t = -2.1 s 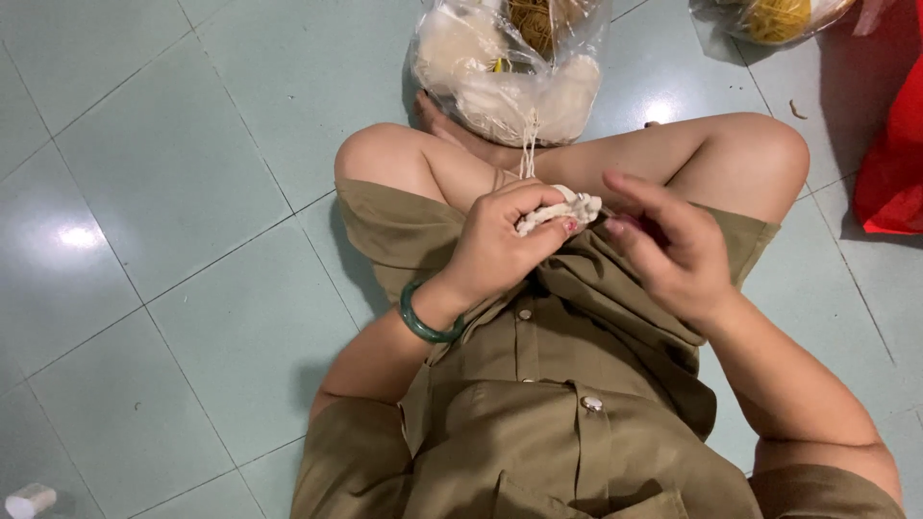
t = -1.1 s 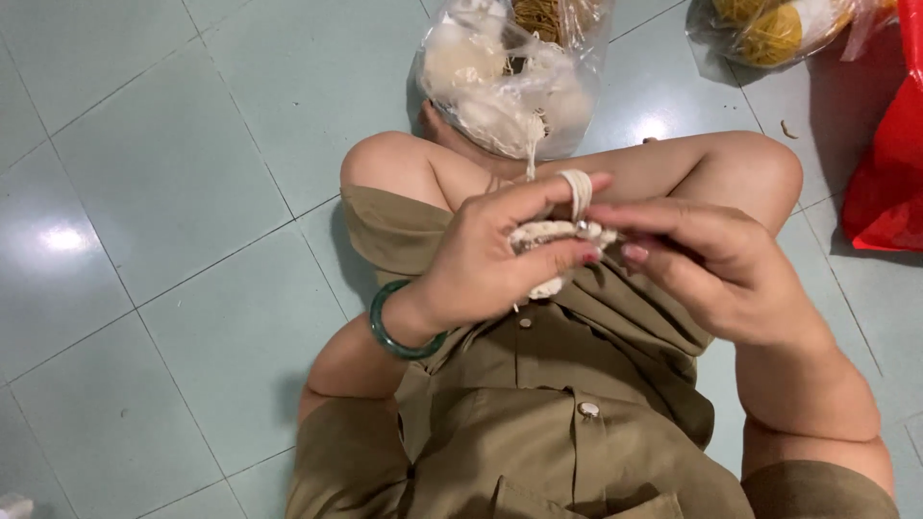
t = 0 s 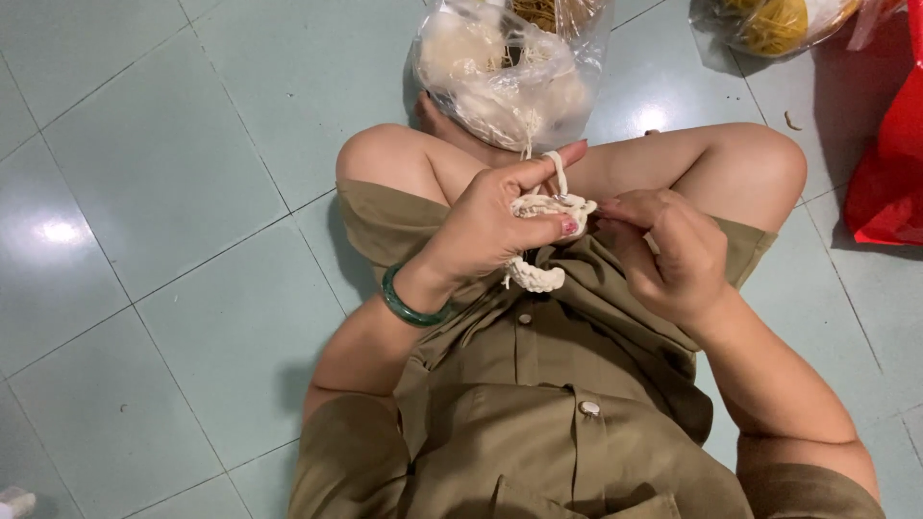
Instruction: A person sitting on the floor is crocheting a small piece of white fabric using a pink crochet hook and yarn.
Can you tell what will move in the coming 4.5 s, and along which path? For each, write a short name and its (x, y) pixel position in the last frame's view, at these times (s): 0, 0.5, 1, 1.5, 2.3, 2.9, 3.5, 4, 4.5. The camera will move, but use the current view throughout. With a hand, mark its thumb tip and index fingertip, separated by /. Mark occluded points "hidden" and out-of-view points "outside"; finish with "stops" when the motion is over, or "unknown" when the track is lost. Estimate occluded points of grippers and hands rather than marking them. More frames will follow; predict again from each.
white crocheted fabric piece: (551, 211) (534, 218) (549, 223) (555, 221) (568, 195) (555, 208) (569, 221) (569, 223) (570, 211)
pink crochet hook: (600, 218) (605, 225) (616, 233) (590, 236) (596, 182) (638, 226) (610, 224) (603, 233) (613, 216)
left hand: (570, 230)/(571, 149) (547, 241)/(562, 225) (558, 251)/(585, 224) (558, 237)/(585, 223) (585, 199)/(580, 128) (552, 222)/(583, 177) (580, 252)/(589, 220) (590, 236)/(599, 209) (587, 229)/(582, 157)
right hand: (601, 211)/(603, 200) (625, 225)/(619, 226) (637, 246)/(618, 208) (645, 262)/(605, 233) (605, 196)/(602, 201) (645, 223)/(599, 210) (613, 234)/(599, 200) (613, 237)/(599, 212) (612, 226)/(639, 185)

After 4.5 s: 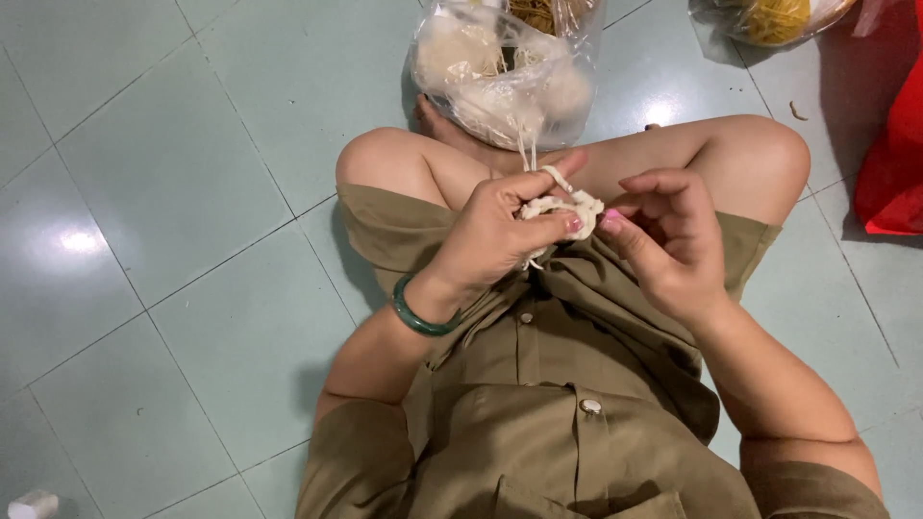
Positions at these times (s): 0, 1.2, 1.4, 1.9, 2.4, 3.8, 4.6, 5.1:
white crocheted fabric piece: (562, 211) (581, 228) (578, 261) (554, 225) (543, 219) (562, 217) (554, 213) (559, 197)
pink crochet hook: (607, 213) (609, 216) (623, 238) (587, 228) (629, 219) (601, 217) (592, 220) (587, 202)
left hand: (579, 228)/(573, 156) (559, 236)/(582, 226) (555, 282)/(580, 251) (542, 234)/(569, 210) (547, 223)/(571, 178) (568, 238)/(581, 207) (575, 230)/(582, 178) (570, 199)/(577, 146)
right hand: (606, 223)/(632, 182) (633, 227)/(609, 205) (646, 251)/(624, 229) (645, 252)/(606, 225) (626, 215)/(589, 195) (620, 233)/(594, 192) (604, 228)/(577, 205) (605, 205)/(599, 171)

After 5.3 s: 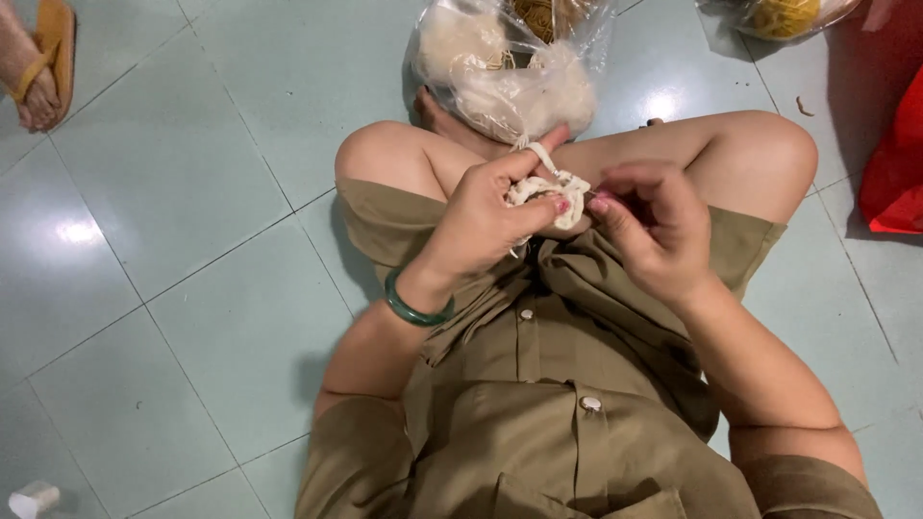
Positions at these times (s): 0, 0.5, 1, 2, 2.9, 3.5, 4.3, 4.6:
white crocheted fabric piece: (554, 193) (538, 214) (564, 218) (534, 213) (545, 197) (549, 211) (547, 203) (541, 209)
pink crochet hook: (598, 193) (592, 212) (595, 215) (563, 211) (579, 189) (592, 218) (584, 201) (585, 202)
left hand: (564, 208)/(564, 141) (533, 228)/(570, 191) (575, 240)/(589, 189) (531, 221)/(552, 199) (566, 210)/(566, 153) (563, 224)/(572, 187) (551, 213)/(552, 163) (540, 222)/(546, 161)
right hand: (595, 202)/(608, 173) (617, 209)/(603, 210) (604, 226)/(583, 195) (617, 231)/(578, 208) (595, 194)/(581, 185) (608, 229)/(588, 208) (587, 207)/(596, 181) (595, 198)/(598, 207)

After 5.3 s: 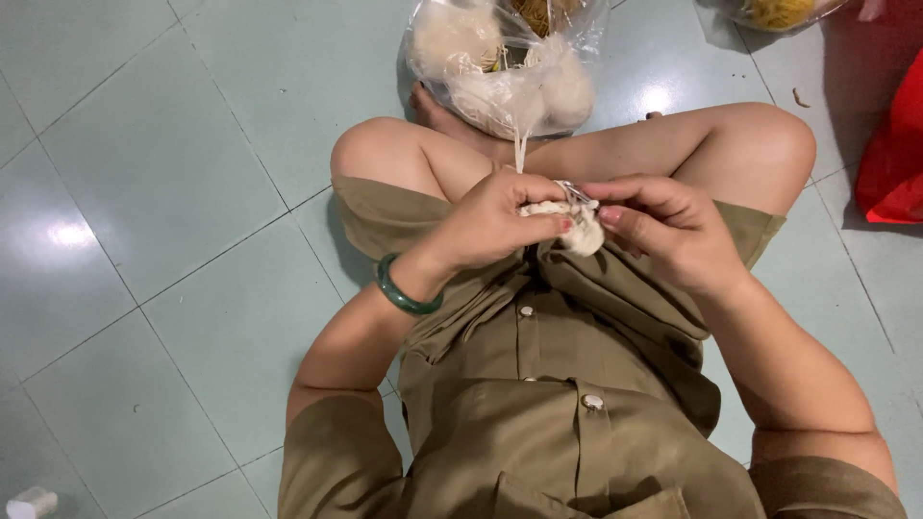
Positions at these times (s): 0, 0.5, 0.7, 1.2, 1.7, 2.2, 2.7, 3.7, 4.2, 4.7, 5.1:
white crocheted fabric piece: (573, 222) (554, 236) (547, 223) (567, 186) (535, 211) (555, 222) (547, 212) (548, 241) (569, 264) (553, 235) (543, 222)
pink crochet hook: (593, 208) (567, 227) (628, 225) (573, 170) (611, 216) (585, 216) (573, 202) (601, 223) (583, 240) (573, 218) (561, 215)
left hand: (567, 232)/(579, 215) (535, 238)/(560, 218) (538, 231)/(565, 209) (563, 202)/(550, 146) (525, 217)/(542, 194) (566, 233)/(567, 208) (572, 206)/(560, 151) (556, 230)/(569, 210) (514, 247)/(580, 195) (524, 222)/(551, 202) (520, 218)/(542, 192)
right hand: (608, 214)/(590, 191) (622, 245)/(586, 226) (630, 225)/(589, 214) (596, 201)/(595, 200) (618, 211)/(578, 202) (595, 225)/(572, 190) (590, 211)/(585, 193) (621, 231)/(605, 207) (635, 266)/(594, 243) (613, 234)/(582, 216) (611, 227)/(573, 211)

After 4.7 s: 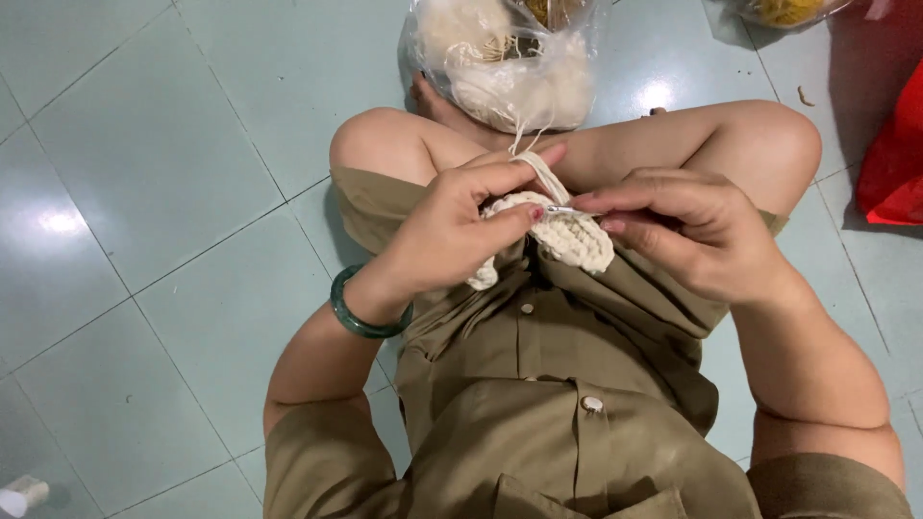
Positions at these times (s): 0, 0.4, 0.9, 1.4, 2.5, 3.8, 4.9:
white crocheted fabric piece: (560, 231) (550, 217) (562, 169) (541, 188) (553, 196) (563, 232) (568, 176)
pink crochet hook: (580, 213) (568, 210) (567, 194) (567, 179) (578, 188) (586, 220) hidden
left hand: (530, 217)/(558, 197) (526, 212)/(549, 186) (538, 186)/(546, 132) (549, 200)/(543, 128) (563, 190)/(559, 122) (552, 242)/(560, 230) (549, 191)/(564, 144)
right hand: (621, 231)/(589, 212) (618, 224)/(580, 207) (596, 198)/(574, 170) (588, 183)/(572, 170) (593, 203)/(585, 171) (603, 234)/(574, 208) (591, 205)/(568, 201)

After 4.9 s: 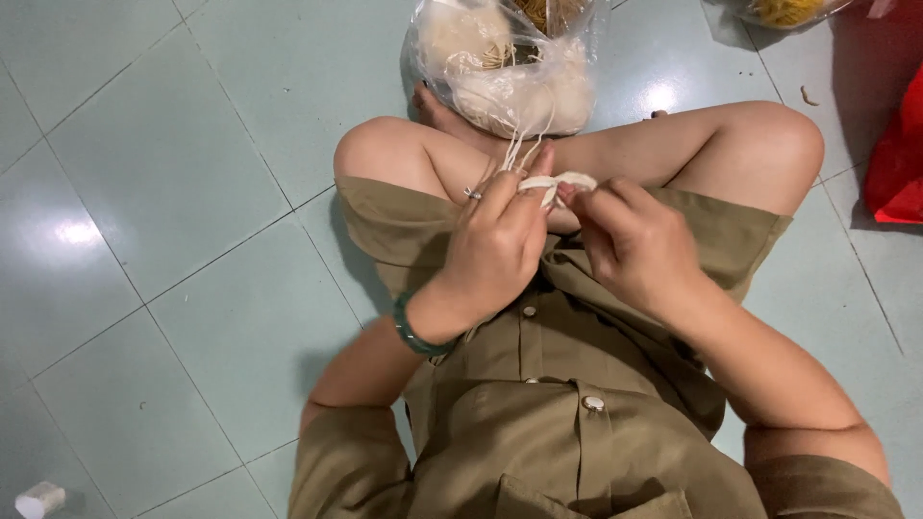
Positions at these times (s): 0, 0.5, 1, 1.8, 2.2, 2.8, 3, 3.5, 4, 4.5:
white crocheted fabric piece: (567, 182) (535, 215) (561, 226) (550, 215) (530, 239) (561, 207) (535, 154) (550, 180) (550, 183) (529, 169)
pink crochet hook: hidden (610, 218) (593, 220) (582, 200) (597, 232) (639, 140) (546, 78) (513, 185) (470, 207) (518, 247)
left hand: (548, 196)/(563, 150) (534, 224)/(557, 171) (560, 228)/(575, 193) (548, 217)/(548, 158) (542, 235)/(565, 228) (530, 204)/(546, 195) (518, 158)/(516, 165) (523, 172)/(543, 151) (519, 185)/(536, 168) (501, 181)/(522, 171)
right hand: (591, 210)/(568, 205) (616, 211)/(566, 204) (589, 227)/(569, 186) (590, 202)/(593, 204) (621, 232)/(617, 236) (579, 173)/(562, 146) (588, 173)/(619, 135) (561, 211)/(568, 219) (550, 222)/(556, 247) (563, 209)/(556, 221)

